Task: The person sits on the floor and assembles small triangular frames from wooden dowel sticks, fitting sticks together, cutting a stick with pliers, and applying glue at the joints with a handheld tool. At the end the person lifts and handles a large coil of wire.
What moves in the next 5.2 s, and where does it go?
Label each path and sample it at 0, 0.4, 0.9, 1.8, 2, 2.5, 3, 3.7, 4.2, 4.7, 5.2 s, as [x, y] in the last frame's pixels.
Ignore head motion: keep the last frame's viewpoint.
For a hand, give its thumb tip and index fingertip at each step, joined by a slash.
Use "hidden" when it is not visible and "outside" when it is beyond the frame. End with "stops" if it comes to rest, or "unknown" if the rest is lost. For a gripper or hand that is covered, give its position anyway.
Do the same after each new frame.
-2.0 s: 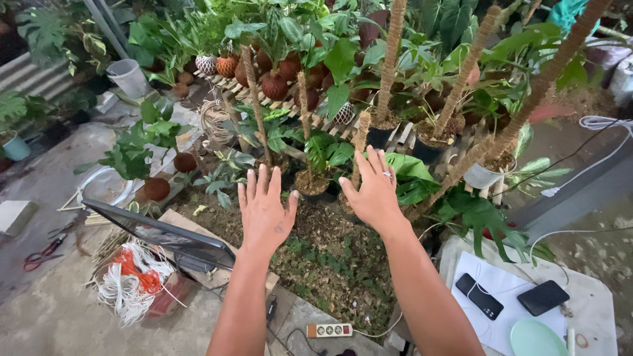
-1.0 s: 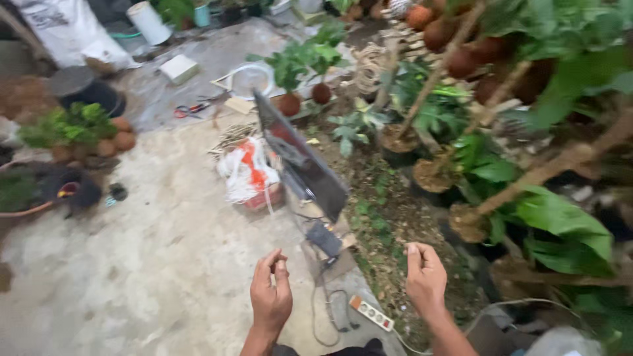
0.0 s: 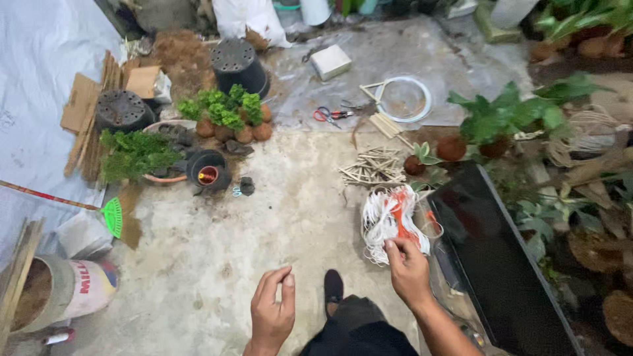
scissors with blue and orange handles: [324, 116] [324, 116] [324, 116] [324, 116] [324, 116] [324, 116] [324, 116] [324, 116] [316, 128] [318, 119] [318, 119]
left hand: [288, 278]/[287, 270] [254, 178]/[245, 167] [274, 63]/[274, 56] [346, 36]/[344, 33] [354, 22]/[353, 22] outside [336, 47]/[336, 49] [323, 84]/[324, 85] [348, 96]/[347, 98] [383, 82]/[391, 89] [394, 72]/[403, 78]
right hand: [388, 244]/[386, 242] [335, 166]/[337, 166] [328, 145]/[335, 149] [356, 88]/[355, 94] [347, 74]/[345, 78] [305, 14]/[303, 17] [317, 89]/[314, 92] [328, 125]/[330, 135] [306, 139]/[301, 146] [326, 137]/[332, 145] [338, 127]/[339, 133]

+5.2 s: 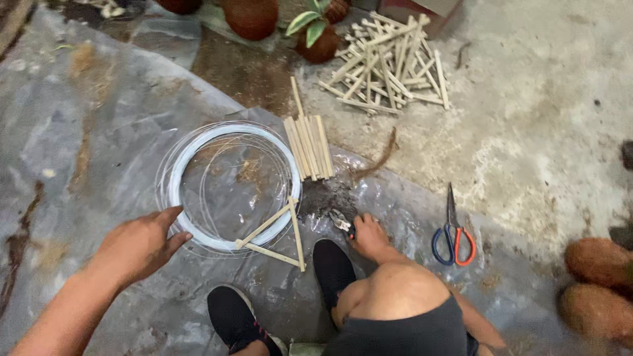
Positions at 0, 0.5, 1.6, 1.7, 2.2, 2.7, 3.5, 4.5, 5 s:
orange and black cutting pliers: [346, 227] [366, 231] [407, 202] stops
gray metal pliers: [336, 217] hidden [398, 216] stops
V-shaped pair of joined wooden sticks: [263, 238] [263, 238] [269, 209] [263, 196] [143, 202] [190, 191] [102, 234] [228, 242] [213, 295]
single wooden stick: [298, 234] [298, 234] [306, 230] [316, 227] [318, 220] [332, 223] [367, 237] [270, 210] [236, 271]
left hand: [186, 236]/[177, 209] [201, 236]/[195, 216] [263, 209]/[259, 209] [255, 191]/[254, 191] [158, 174]/[165, 154] [184, 186]/[192, 179] [104, 160]/[122, 162] [243, 205]/[250, 191] [208, 250]/[215, 258]
right hand: [351, 236]/[357, 221] [367, 236]/[377, 228] [361, 203]/[364, 184] [361, 189]/[358, 167] [333, 179]/[343, 169] [331, 214]/[348, 205] [368, 219]/[360, 216] [278, 219]/[277, 216] [270, 244]/[272, 243]

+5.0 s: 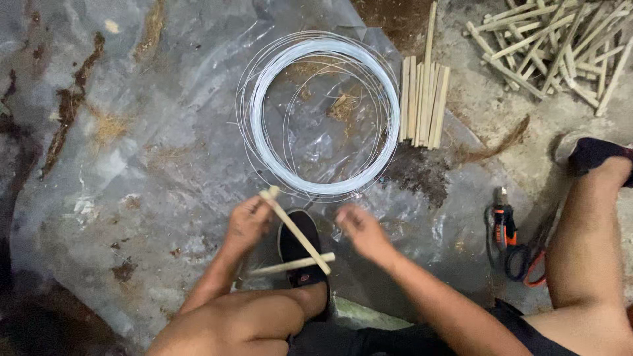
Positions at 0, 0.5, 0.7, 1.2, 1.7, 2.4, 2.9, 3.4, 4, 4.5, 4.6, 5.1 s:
V-shaped pair of joined wooden sticks: [272, 252] [264, 237] [264, 228] [291, 224] [319, 246] [317, 237] [317, 237] [316, 242] [313, 257] [314, 258] [316, 262] [323, 260]
single wooden stick: [296, 232] [302, 211] [308, 200] [363, 212] [397, 215] [388, 200] [386, 199] [387, 232] [385, 253] [382, 266] [389, 271] [400, 259]
short piece of thin wire: hidden hidden hidden [421, 165] [416, 257] [392, 254] [389, 254] [406, 242] [433, 223] [439, 217] [434, 214] [451, 223]
left hand: [272, 201]/[276, 211] [279, 171]/[292, 168] [285, 158]/[298, 157] [352, 140]/[357, 143] [396, 142]/[398, 149] [392, 147]/[395, 144] [389, 152]/[384, 146] [391, 171]/[380, 175] [401, 189]/[390, 188] [404, 210]/[393, 207] [408, 217]/[397, 214] [413, 195]/[401, 197]
right hand: [337, 216]/[336, 213] [315, 206]/[315, 183] [309, 201]/[308, 189] [446, 168]/[425, 165] [393, 266]/[384, 245] [373, 258]/[368, 239] [372, 256]/[367, 233] [470, 208]/[460, 203] [490, 205]/[478, 170] [494, 181]/[493, 177] [514, 173]/[512, 171] [537, 225]/[498, 210]

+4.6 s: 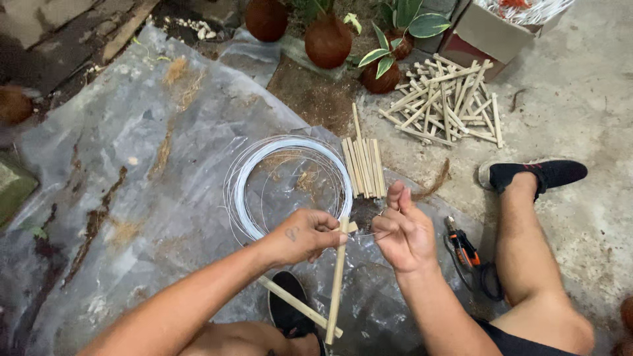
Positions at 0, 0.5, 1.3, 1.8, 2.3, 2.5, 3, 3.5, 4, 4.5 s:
V-shaped pair of joined wooden sticks: [285, 290] [288, 284] [282, 286] [281, 291] [281, 284] [275, 284] [268, 289] [268, 275] [271, 293] [271, 303]
single wooden stick: [337, 280] [339, 265] [331, 264] [330, 270] [326, 266] [325, 272] [317, 278] [316, 260] [314, 279] [320, 294]
short piece of thin wire: [366, 233] [370, 232] [347, 219] [341, 228] [343, 232] [344, 232] [329, 233] [335, 223] [342, 245] [334, 234]
left hand: [345, 238]/[342, 241] [341, 220]/[338, 226] [337, 222]/[330, 222] [336, 226]/[330, 227] [335, 228]/[329, 227] [336, 236]/[327, 229] [335, 240]/[325, 234] [333, 226]/[327, 221] [332, 236]/[330, 233] [335, 251]/[331, 248]
right hand: [409, 193]/[404, 190] [422, 218]/[389, 212] [356, 221]/[355, 229] [346, 229]/[347, 241] [353, 235]/[352, 240] [350, 235]/[349, 237] [335, 221]/[335, 216] [346, 228]/[345, 225] [355, 254]/[350, 250] [337, 227]/[331, 225]

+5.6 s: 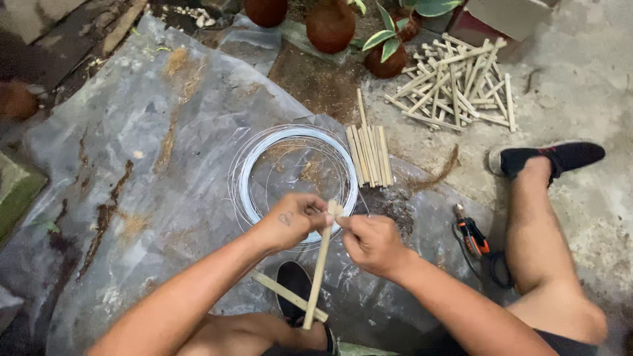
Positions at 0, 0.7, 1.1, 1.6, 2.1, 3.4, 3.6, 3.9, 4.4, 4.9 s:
orange and black cutting pliers: [470, 233] [470, 233] [470, 233] [470, 233] [470, 233] [470, 233] [470, 233] [470, 233] [470, 233] [466, 221]
V-shaped pair of joined wooden sticks: [277, 287] [293, 261] [290, 263] [289, 274] [288, 271] [326, 182] [250, 202] [238, 223] [233, 226] [306, 206]
single wooden stick: [319, 265] [315, 237] [309, 240] [323, 242] [319, 237] [334, 179] [294, 176] [331, 174] [333, 178] [313, 225]
short piece of thin wire: [337, 218] [316, 196] [318, 193] [325, 194] [325, 199] [337, 184] [338, 184] [334, 182] hidden hidden
left hand: [333, 218]/[332, 215] [323, 202]/[318, 190] [316, 200]/[313, 192] [326, 198]/[323, 193] [324, 199]/[320, 192] [320, 196]/[318, 185] [318, 195]/[327, 177] [313, 194]/[321, 175] [315, 197]/[323, 176] [313, 214]/[313, 195]
right hand: [347, 230]/[340, 223] [320, 198]/[328, 197] [320, 195]/[326, 198] [332, 195]/[330, 191] [332, 203]/[329, 196] [338, 184]/[338, 192] [342, 184]/[345, 192] [335, 187]/[335, 185] [334, 186]/[334, 196] [458, 214]/[471, 212]

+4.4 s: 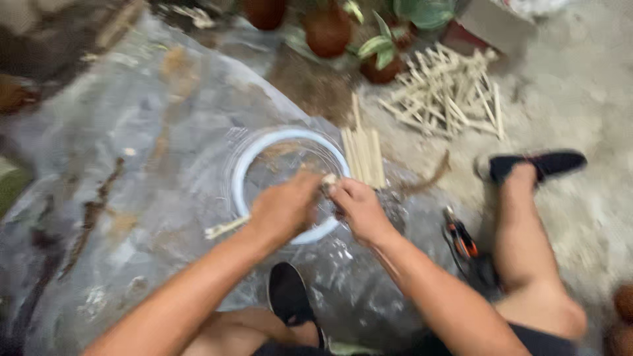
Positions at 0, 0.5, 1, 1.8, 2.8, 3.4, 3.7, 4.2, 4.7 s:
orange and black cutting pliers: [459, 235] [456, 225] [451, 231] [333, 229] [333, 221] [338, 220] [386, 246] [400, 260] [400, 260]
gray metal pliers: [454, 251] [454, 251] [454, 251] [454, 251] [454, 251] [454, 251] [454, 251] [455, 243] [436, 201]
V-shaped pair of joined wooden sticks: [229, 226] [303, 207] [314, 190] [308, 180] [315, 184] [315, 184] [304, 199] [305, 196] [307, 173]
single wooden stick: [329, 180] [309, 227] hidden hidden hidden hidden [310, 223] [318, 216] [319, 213]
left hand: [311, 199]/[320, 179] [310, 216]/[309, 196] [319, 200]/[319, 182] [312, 187]/[307, 175] [315, 194]/[311, 182] [313, 196]/[315, 181] [310, 206]/[306, 194] [315, 201]/[311, 188] [314, 182]/[311, 165]
right hand: [330, 188]/[329, 198] [448, 218]/[460, 217] [441, 245]/[463, 228] [332, 254]/[321, 232] [328, 242]/[325, 228] [330, 241]/[329, 225] [379, 260]/[395, 250] [444, 257]/[459, 250] [436, 217]/[436, 200]

